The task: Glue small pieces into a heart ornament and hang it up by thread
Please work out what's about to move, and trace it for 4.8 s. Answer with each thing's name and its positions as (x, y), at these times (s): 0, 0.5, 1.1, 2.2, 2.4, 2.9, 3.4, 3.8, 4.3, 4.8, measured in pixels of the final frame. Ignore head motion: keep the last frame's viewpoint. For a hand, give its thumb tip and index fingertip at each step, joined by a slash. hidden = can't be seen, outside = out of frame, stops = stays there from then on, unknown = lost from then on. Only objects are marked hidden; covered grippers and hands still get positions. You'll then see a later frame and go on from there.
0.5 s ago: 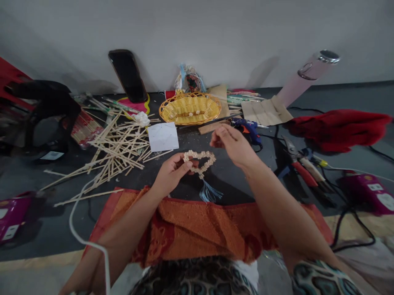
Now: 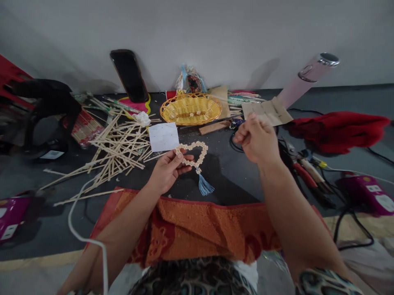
heart ornament with blue tassel: (193, 156) (195, 157) (197, 160) (198, 165) (196, 164) (195, 165) (200, 162) (198, 162) (202, 165) (204, 168)
left hand: (184, 154)/(186, 152) (187, 157)/(188, 154) (189, 160)/(190, 157) (194, 165)/(196, 160) (195, 165)/(197, 160) (196, 166)/(198, 161) (191, 161)/(192, 158) (189, 162)/(191, 158) (192, 165)/(194, 162) (196, 170)/(200, 165)
right hand: (248, 113)/(246, 132) (211, 146)/(209, 150) (218, 143)/(219, 151) (208, 154)/(203, 154) (200, 160)/(195, 159) (197, 160)/(195, 159) (246, 129)/(244, 138) (226, 138)/(226, 143) (211, 154)/(210, 157) (210, 157)/(207, 162)

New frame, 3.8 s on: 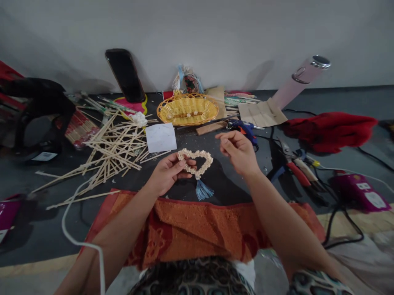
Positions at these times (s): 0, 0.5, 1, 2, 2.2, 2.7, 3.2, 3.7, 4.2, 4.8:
heart ornament with blue tassel: (196, 162) (200, 166) (202, 168) (197, 161) (196, 161) (193, 161) (190, 155) (191, 154) (190, 153) (186, 152)
left hand: (187, 162)/(189, 159) (189, 165)/(192, 162) (193, 170)/(197, 165) (187, 161)/(188, 157) (189, 161)/(187, 156) (188, 161)/(185, 157) (184, 158)/(182, 152) (184, 158)/(181, 152) (184, 158)/(181, 152) (178, 156)/(178, 150)
right hand: (223, 138)/(223, 143) (209, 155)/(207, 157) (207, 157)/(205, 162) (222, 139)/(228, 149) (226, 134)/(235, 145) (219, 147)/(224, 156) (207, 158)/(205, 157) (202, 159)/(204, 164) (203, 156)/(205, 162) (238, 132)/(245, 142)

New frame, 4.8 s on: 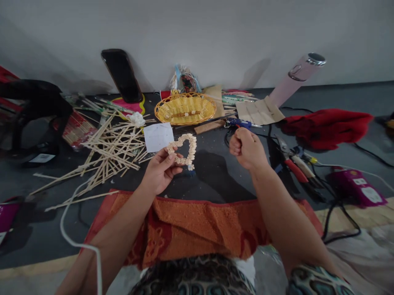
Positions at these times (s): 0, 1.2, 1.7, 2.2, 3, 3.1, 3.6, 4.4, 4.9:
heart ornament with blue tassel: (183, 151) (192, 163) stops
left hand: (176, 155)/(176, 149) (188, 165)/(184, 160) (188, 164)/(182, 152) (185, 162)/(181, 151) (190, 150)/(197, 142) (193, 148)/(201, 140) (197, 142)/(202, 140) stops
right hand: (235, 130)/(242, 140) (214, 133)/(212, 132) (207, 131)/(206, 131) (215, 131)/(210, 127) (208, 130)/(207, 127) (208, 130)/(207, 127) (209, 127)/(209, 126) (209, 127)/(210, 129) (215, 127)/(217, 127)

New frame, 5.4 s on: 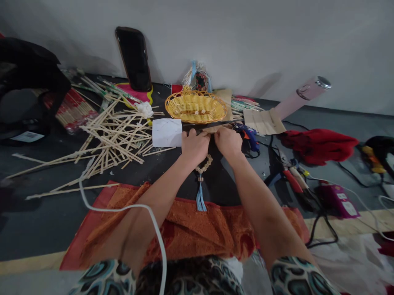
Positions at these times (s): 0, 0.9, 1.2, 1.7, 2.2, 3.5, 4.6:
left hand: (204, 142)/(210, 138) (207, 137)/(215, 130) (191, 154)/(199, 147) (182, 166)/(191, 163) (181, 167)/(191, 164) (180, 164)/(189, 161) (160, 88)/(149, 67)
right hand: (218, 133)/(220, 136) (227, 150)/(221, 148) (229, 173)/(218, 162) (227, 149)/(224, 144) (226, 160)/(224, 160) (293, 194)/(286, 198) unknown

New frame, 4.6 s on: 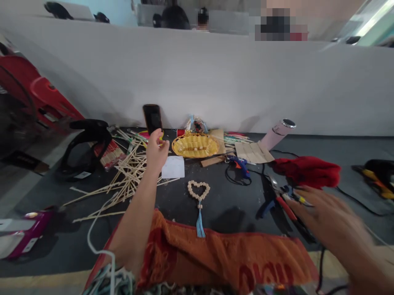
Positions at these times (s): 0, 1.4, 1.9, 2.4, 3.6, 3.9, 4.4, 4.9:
spool of red thread: (180, 133) (180, 133) (180, 133) (181, 132) (168, 113) (166, 113) (157, 119) (148, 123)
bunch of tasseled ornaments: (196, 126) (196, 126) (196, 126) (196, 126) (196, 126) (196, 126) (185, 127) (183, 131)
left hand: (168, 141)/(163, 130) (199, 164)/(196, 164) (210, 169)/(209, 161) (179, 133)/(183, 128) (171, 110)/(166, 104) (167, 108)/(163, 105) (158, 112)/(153, 111) (145, 114)/(145, 115)

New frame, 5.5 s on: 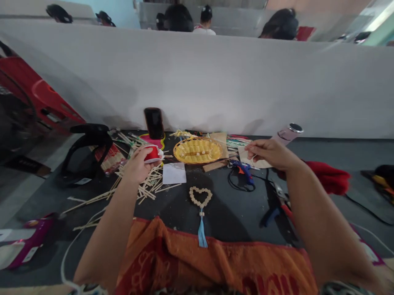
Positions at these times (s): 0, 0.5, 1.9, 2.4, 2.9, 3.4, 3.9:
spool of red thread: (151, 154) (172, 169) (177, 208) (156, 187) (159, 189) (169, 175) (176, 175)
left hand: (153, 150)/(152, 147) (175, 163)/(178, 158) (158, 203)/(179, 198) (139, 176)/(158, 173) (150, 179)/(164, 179) (165, 166)/(173, 168) (175, 168)/(180, 170)
right hand: (249, 149)/(244, 151) (225, 166)/(225, 171) (242, 190)/(238, 191) (241, 191)/(237, 194) (238, 162)/(236, 165) (225, 145)/(227, 153) (220, 146)/(222, 151)

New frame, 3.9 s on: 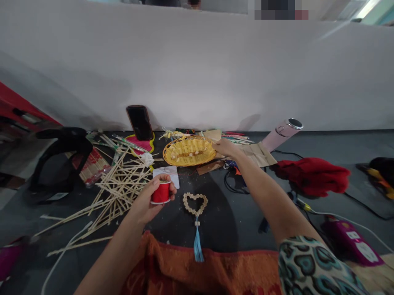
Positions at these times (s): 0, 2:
spool of red thread: (161, 192) (152, 188)
left hand: (162, 180)/(169, 181) (148, 179)/(160, 178)
right hand: (214, 146)/(217, 151) (196, 137)/(198, 134)

